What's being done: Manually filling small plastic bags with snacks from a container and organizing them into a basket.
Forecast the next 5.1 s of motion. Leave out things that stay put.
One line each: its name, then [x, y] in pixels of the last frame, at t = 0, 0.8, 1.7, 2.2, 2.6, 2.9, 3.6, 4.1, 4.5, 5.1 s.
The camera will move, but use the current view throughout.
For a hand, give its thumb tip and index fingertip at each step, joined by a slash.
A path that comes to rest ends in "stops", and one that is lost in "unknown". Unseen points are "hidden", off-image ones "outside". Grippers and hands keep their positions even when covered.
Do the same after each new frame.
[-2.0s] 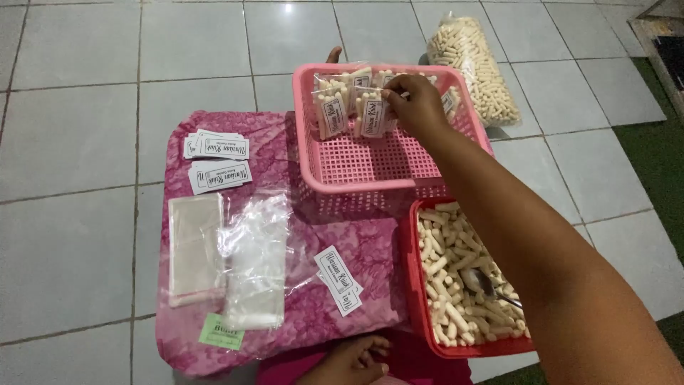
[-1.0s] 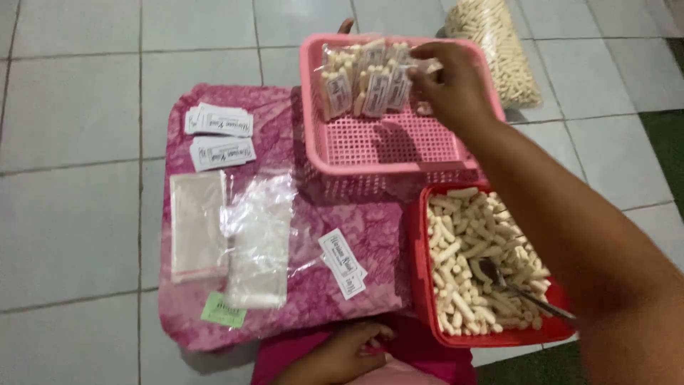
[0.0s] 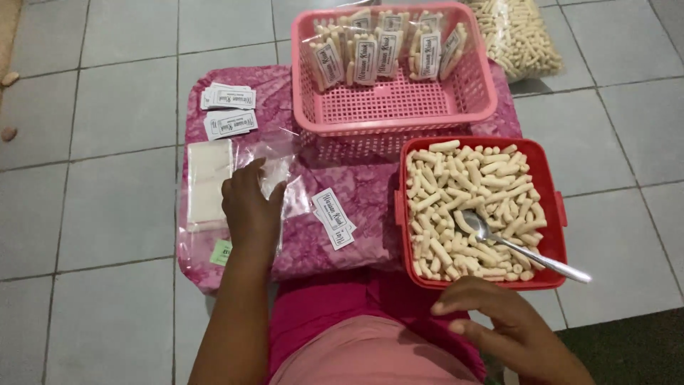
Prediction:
small clear plastic bag: [271, 174] [330, 209] [275, 136] [394, 202] [397, 247] [390, 238] [389, 253] [385, 220] [377, 224] [373, 221]
left hand: [281, 189]/[263, 160] [306, 224]/[252, 191] outside/[622, 370] [390, 260]/[349, 187] [374, 250]/[374, 243] [364, 240]/[356, 247] [363, 257]/[360, 253] [355, 242]/[358, 217] [351, 240]/[356, 221] [356, 252]/[340, 197]
right hand: [455, 330]/[439, 318] [346, 205]/[342, 190] [276, 106]/[268, 103] [407, 210]/[410, 187] [454, 216]/[460, 195] [447, 228]/[449, 216] [444, 268]/[422, 260] [411, 274]/[398, 232] [431, 262]/[411, 240] [418, 257]/[407, 211]

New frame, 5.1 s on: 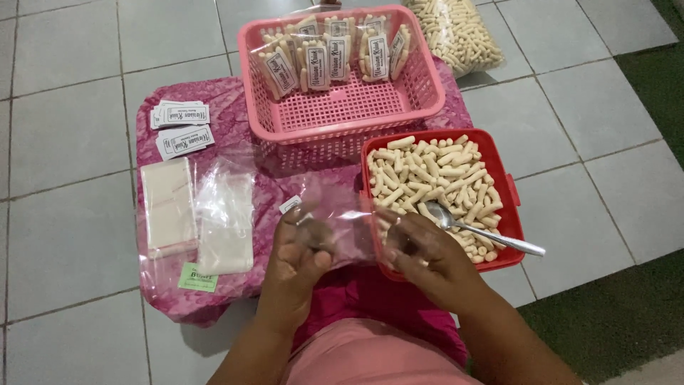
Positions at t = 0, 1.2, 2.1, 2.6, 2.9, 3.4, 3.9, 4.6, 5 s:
small clear plastic bag: [344, 225] [344, 248] [351, 236] [338, 252] [346, 249] [341, 241] [343, 235] [343, 222] [339, 223]
metal spoon: [478, 230] [478, 230] [478, 230] [478, 230] [478, 230] [478, 230] [478, 230] [486, 211] [514, 244]
left hand: [330, 257]/[310, 205] [320, 243]/[312, 178] [339, 261]/[322, 193] [309, 237]/[315, 194] [313, 233]/[319, 187] [309, 221]/[315, 189] [308, 205]/[317, 187] [309, 195]/[319, 181] [305, 197]/[313, 184]
right hand: [391, 255]/[376, 212] [391, 264]/[354, 243] [417, 234]/[371, 233] [375, 274]/[358, 262] [358, 287]/[355, 243] [364, 270]/[352, 253] [517, 243]/[517, 220] [507, 224]/[503, 217] [544, 250]/[560, 229]

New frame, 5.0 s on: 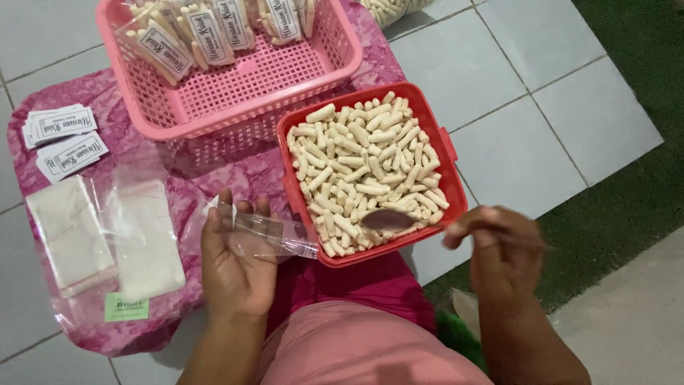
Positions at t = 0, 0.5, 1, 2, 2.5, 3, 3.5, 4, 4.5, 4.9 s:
small clear plastic bag: [263, 233] [261, 234] [264, 233] [280, 199] [309, 198] [312, 206] [292, 207] [280, 203] [287, 201] [280, 196]
metal spoon: [449, 228] [473, 189] [429, 196] [440, 168] [383, 187] [428, 224] [463, 162] [424, 173] [402, 161] [410, 159]
left hand: [214, 214]/[224, 195] [211, 214]/[222, 193] [215, 214]/[226, 194] [234, 183]/[241, 168] [250, 184]/[257, 162] [266, 186]/[293, 169] [245, 185]/[274, 173] [225, 188]/[245, 170] [235, 188]/[253, 171] [224, 183]/[242, 166]
right hand: [480, 227]/[491, 206] [501, 182]/[512, 155] [441, 188]/[446, 154] [473, 148]/[492, 113] [408, 191]/[427, 151] [471, 239]/[488, 217] [497, 169]/[507, 147] [447, 156]/[446, 140] [418, 143]/[423, 126] [453, 136]/[461, 115]

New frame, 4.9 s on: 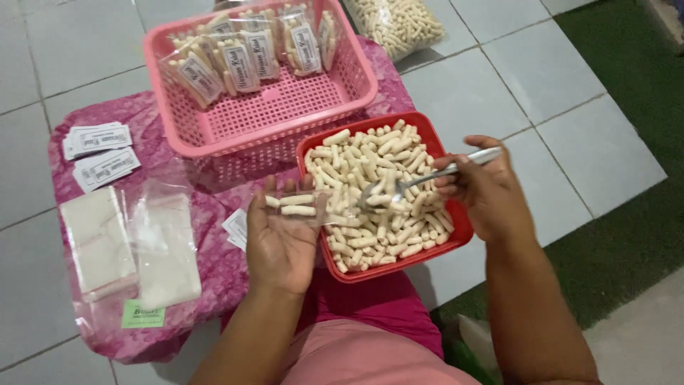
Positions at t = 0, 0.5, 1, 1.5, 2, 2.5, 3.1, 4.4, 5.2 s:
small clear plastic bag: [302, 206] [336, 194] [340, 197] [332, 202] [335, 204] [333, 200] [325, 199] [312, 195] [325, 196]
metal spoon: [424, 178] [424, 182] [464, 206] [435, 221] [426, 227] [428, 225] [437, 213] [438, 197] [428, 190]
left hand: [253, 192]/[269, 177] [291, 180]/[305, 158] [297, 180]/[321, 163] [298, 183]/[325, 166] [318, 190]/[338, 169] [310, 189]/[341, 165] [300, 190]/[335, 168] [288, 185]/[303, 161] [305, 189]/[319, 160]
right hand: [465, 158]/[473, 140] [464, 168]/[477, 142] [523, 225]/[536, 210] [481, 241]/[498, 225] [468, 250]/[488, 237] [474, 249]/[492, 232] [496, 234]/[508, 225] [474, 173]/[479, 159] [466, 183]/[482, 160]

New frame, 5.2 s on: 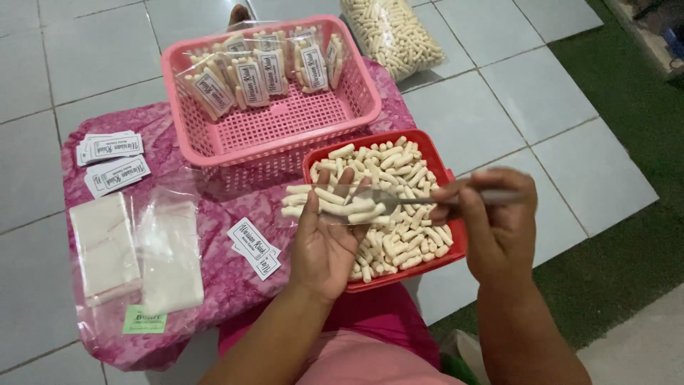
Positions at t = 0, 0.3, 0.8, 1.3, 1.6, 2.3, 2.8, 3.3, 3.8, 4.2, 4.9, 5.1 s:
small clear plastic bag: [329, 203] [334, 207] [335, 208] [333, 206] [337, 203] [339, 204] [335, 207] [338, 210] [345, 216] [343, 211] [349, 217] [349, 217]
metal spoon: [430, 200] [465, 205] [454, 218] [468, 214] [435, 218] [408, 231] [430, 233] [420, 233] [435, 226] [441, 224] [415, 227] [426, 226]
left hand: [310, 196]/[325, 169] [312, 195]/[329, 171] [320, 196]/[338, 169] [322, 200]/[333, 169] [335, 203]/[345, 168] [328, 204]/[351, 170] [309, 200]/[333, 171] [319, 205]/[341, 174] [331, 205]/[351, 176] [326, 204]/[348, 174] [334, 210]/[354, 180] [327, 210]/[359, 181]
right hand: [466, 194]/[482, 173] [526, 217]/[537, 201] [506, 234]/[528, 211] [529, 232]/[545, 212] [492, 231]/[505, 215] [442, 263]/[440, 263] [475, 260]/[492, 251] [460, 254]/[473, 244] [484, 236]/[497, 218] [494, 239]/[509, 222] [460, 243]/[471, 231] [474, 243]/[485, 230]

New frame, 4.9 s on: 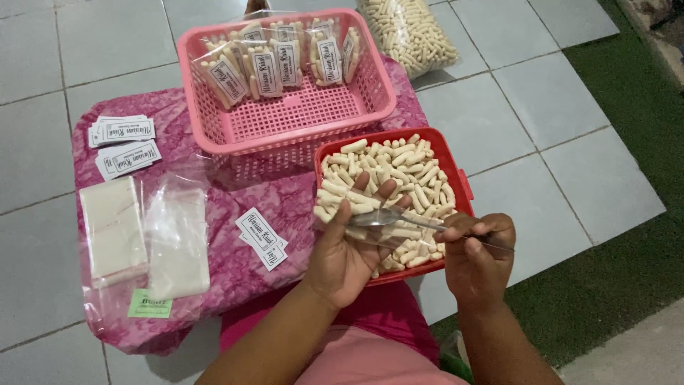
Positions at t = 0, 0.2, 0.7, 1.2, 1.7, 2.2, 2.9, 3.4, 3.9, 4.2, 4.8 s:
small clear plastic bag: [358, 212] [358, 212] [339, 202] [333, 203] [354, 217] [370, 196] [379, 189] [375, 191] [372, 193] stops
metal spoon: [425, 225] [436, 224] [503, 206] [439, 232] [481, 256] stops
left hand: [344, 204]/[364, 174] [337, 204]/[369, 176] [304, 192]/[334, 164] [294, 195]/[324, 165] [337, 219]/[343, 171] [355, 231]/[348, 204] [364, 234]/[356, 206] [366, 235]/[359, 205] [372, 235]/[373, 210] [366, 233]/[364, 207] [370, 237]/[372, 216]
right hand: [468, 243]/[480, 231] [483, 244]/[495, 231] [568, 233]/[578, 218] [468, 259]/[459, 249] [398, 229]/[398, 219] [413, 210]/[429, 178] [390, 207]/[421, 150] [389, 211]/[428, 140] [386, 214]/[436, 140] [390, 209]/[431, 140] [391, 211]/[391, 193]

